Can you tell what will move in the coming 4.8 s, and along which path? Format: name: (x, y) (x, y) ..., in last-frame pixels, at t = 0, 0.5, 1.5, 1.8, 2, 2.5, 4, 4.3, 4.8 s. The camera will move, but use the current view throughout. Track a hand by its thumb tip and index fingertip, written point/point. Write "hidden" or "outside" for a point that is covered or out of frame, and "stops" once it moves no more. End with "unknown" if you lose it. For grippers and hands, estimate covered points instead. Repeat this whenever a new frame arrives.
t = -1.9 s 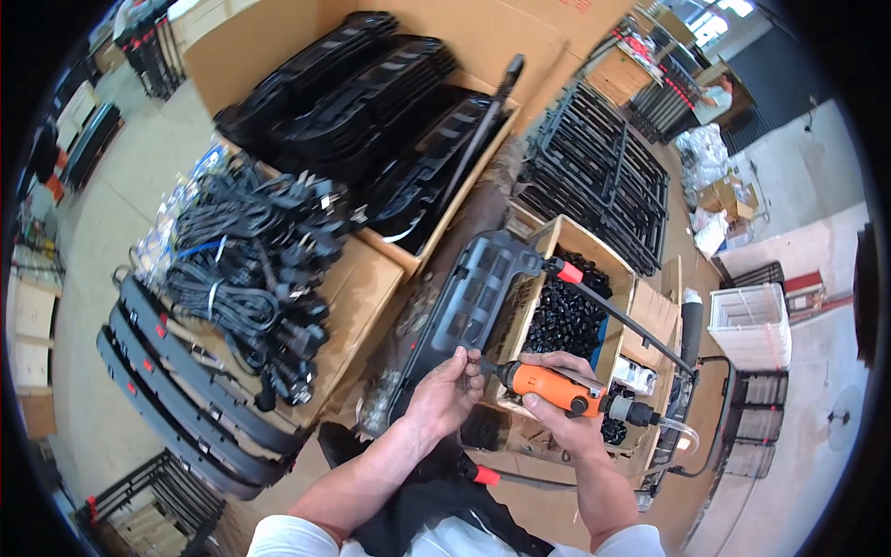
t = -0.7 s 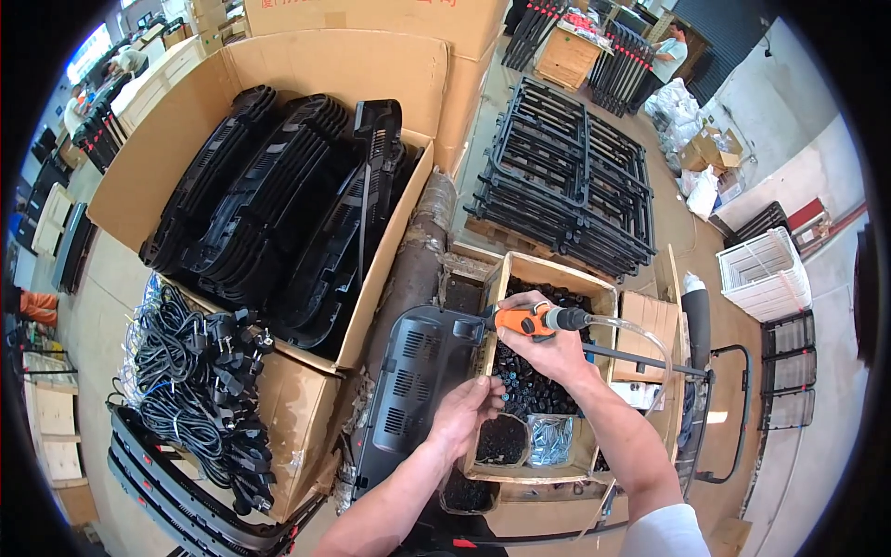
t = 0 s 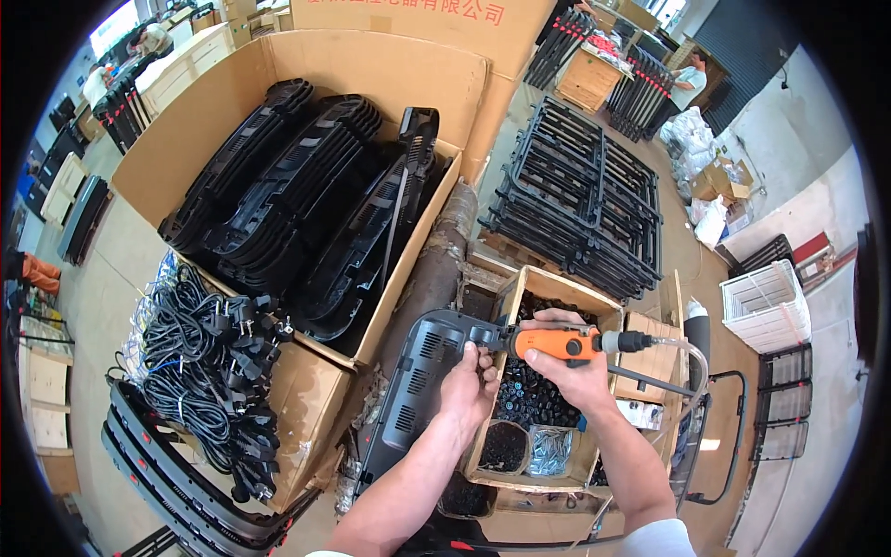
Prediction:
orange pneumatic screwdriver: (560, 344) (548, 345) (500, 300) (502, 296) (499, 296) (495, 357) (431, 308) (432, 323) (407, 321)
left hand: (469, 345)/(485, 351) (460, 330)/(476, 333) (476, 371)/(490, 380) (459, 370)/(475, 372) (453, 364)/(470, 369) (427, 347)/(446, 349) (438, 322)/(438, 281) (387, 303)/(397, 287) (407, 349)/(405, 343)
right hand: (528, 354)/(539, 317) (518, 358)/(531, 317) (479, 316)/(486, 294) (481, 313)/(487, 290) (478, 314)/(485, 286) (475, 369)/(481, 324) (418, 339)/(422, 316) (417, 339)/(421, 318) (405, 342)/(402, 313)

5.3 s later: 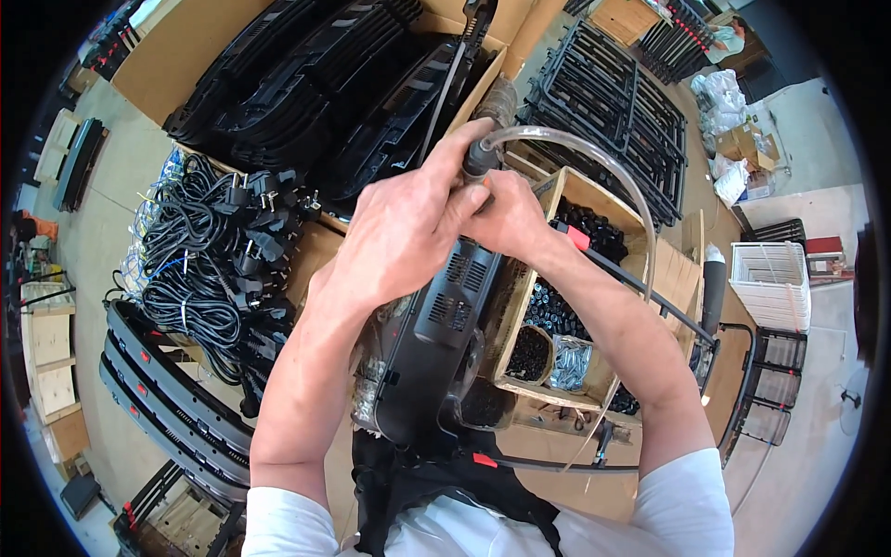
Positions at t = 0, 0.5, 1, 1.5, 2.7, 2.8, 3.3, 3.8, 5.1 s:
orange pneumatic screwdriver: (475, 164) (467, 190) (473, 189) (529, 202) (624, 329) (613, 317) (603, 311) stops
left hand: (473, 193)/(476, 137) (389, 227)/(411, 232) (450, 362)/(464, 365) (448, 377)/(466, 378) (535, 297)/(542, 281) (535, 299)/(540, 284) (550, 314)/(556, 310) (538, 356)/(540, 354) (475, 380)/(485, 390)
right hand: (446, 217)/(451, 192) (451, 221)/(450, 195) (455, 218)/(455, 194) (481, 223)/(497, 187) (606, 322)/(610, 313) (595, 312)/(596, 308) (555, 369)/(553, 366) (564, 356)/(563, 357) (510, 376)/(500, 362)

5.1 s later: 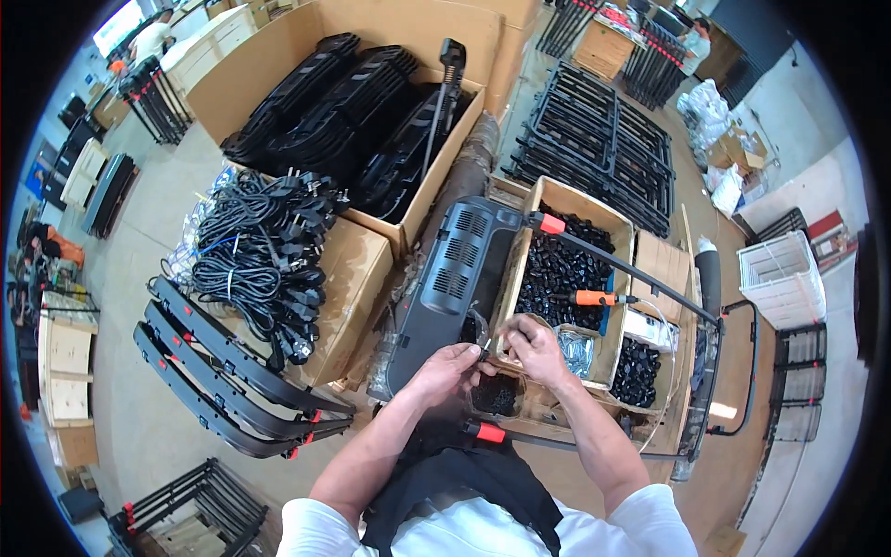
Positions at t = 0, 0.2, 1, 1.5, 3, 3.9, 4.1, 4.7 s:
left hand: (477, 346)/(488, 360) (465, 345)/(476, 358) (409, 391)/(425, 384) (402, 379)/(412, 369) (444, 323)/(463, 326) (524, 322)/(524, 325) (519, 319)/(525, 327) (531, 326)/(539, 331)
right hand: (507, 339)/(498, 329) (482, 353)/(480, 333) (412, 350)/(409, 333) (421, 342)/(419, 329) (447, 243)/(447, 230) (518, 348)/(518, 346) (530, 342)/(529, 340) (579, 299)/(581, 300)

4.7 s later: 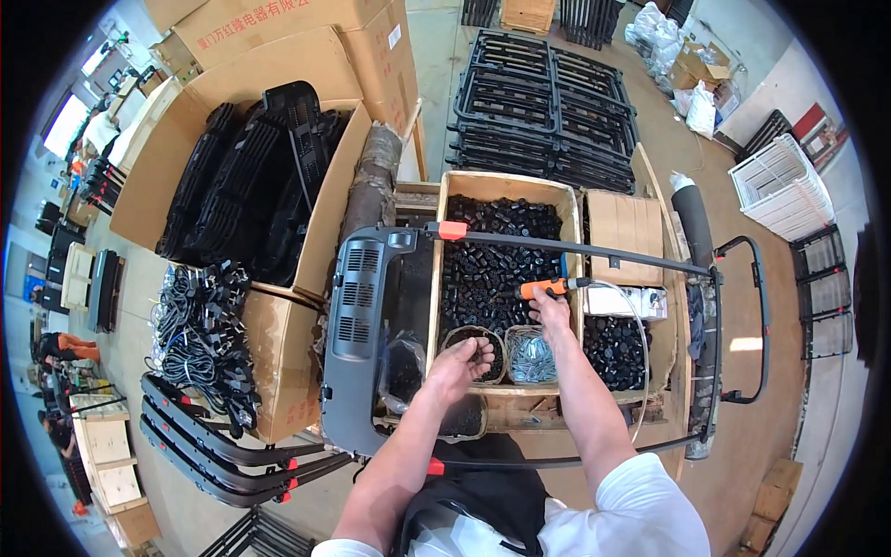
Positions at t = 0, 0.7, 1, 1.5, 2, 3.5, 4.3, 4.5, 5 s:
orange pneumatic screwdriver: (546, 288) (511, 309) (421, 327) (388, 308) (358, 257) (355, 289) (343, 272) (334, 266) (348, 355)
left hand: (470, 341)/(483, 343) (407, 338)/(424, 341) (371, 315)/(386, 314) (359, 307)/(374, 301) (373, 313)/(387, 313) (352, 304)/(365, 299) (381, 349)/(397, 346) (374, 365)/(390, 359) (347, 371)/(361, 366)
right hand: (531, 290)/(538, 289) (487, 315)/(500, 286) (407, 338)/(421, 295) (374, 319)/(393, 279) (343, 269)/(359, 235) (341, 305)/(354, 263) (334, 286)/(338, 256) (330, 283)/(332, 261) (339, 367)/(343, 323)

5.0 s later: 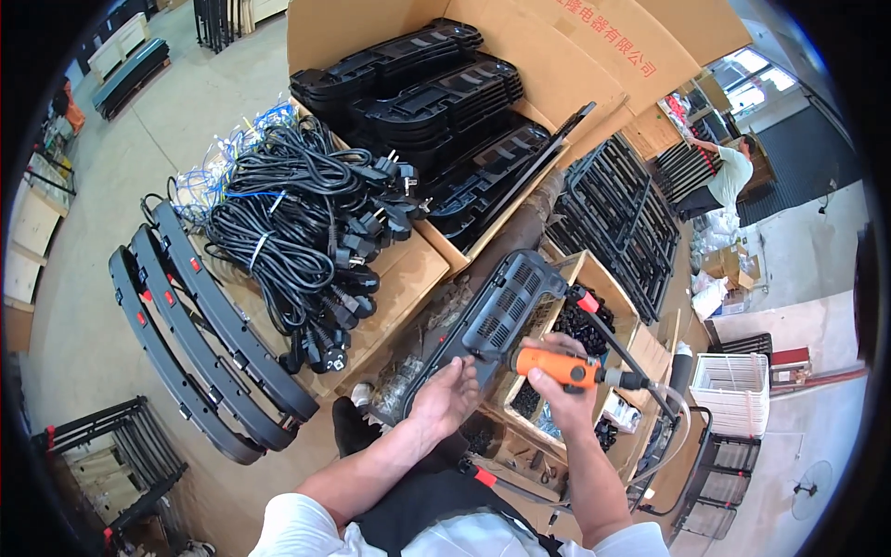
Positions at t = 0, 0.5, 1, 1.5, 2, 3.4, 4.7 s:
orange pneumatic screwdriver: (560, 369) (544, 400) (511, 389) (498, 387) (501, 387) (472, 412) (523, 466)
black tube frame with vented plastic console and red clips: (477, 338) (477, 338) (477, 338) (477, 338) (477, 338) (477, 338) (441, 319)
left hand: (455, 360)/(469, 363) (453, 367)/(467, 366) (456, 391)/(471, 396) (449, 401)/(464, 404) (438, 394)/(451, 402) (446, 404)/(463, 402) (500, 474)/(470, 467)
right hand: (531, 371)/(547, 336) (513, 404)/(532, 367) (488, 391)/(505, 359) (478, 388)/(492, 359) (479, 390)/(493, 359) (453, 411)/(463, 385) (498, 476)/(491, 474)

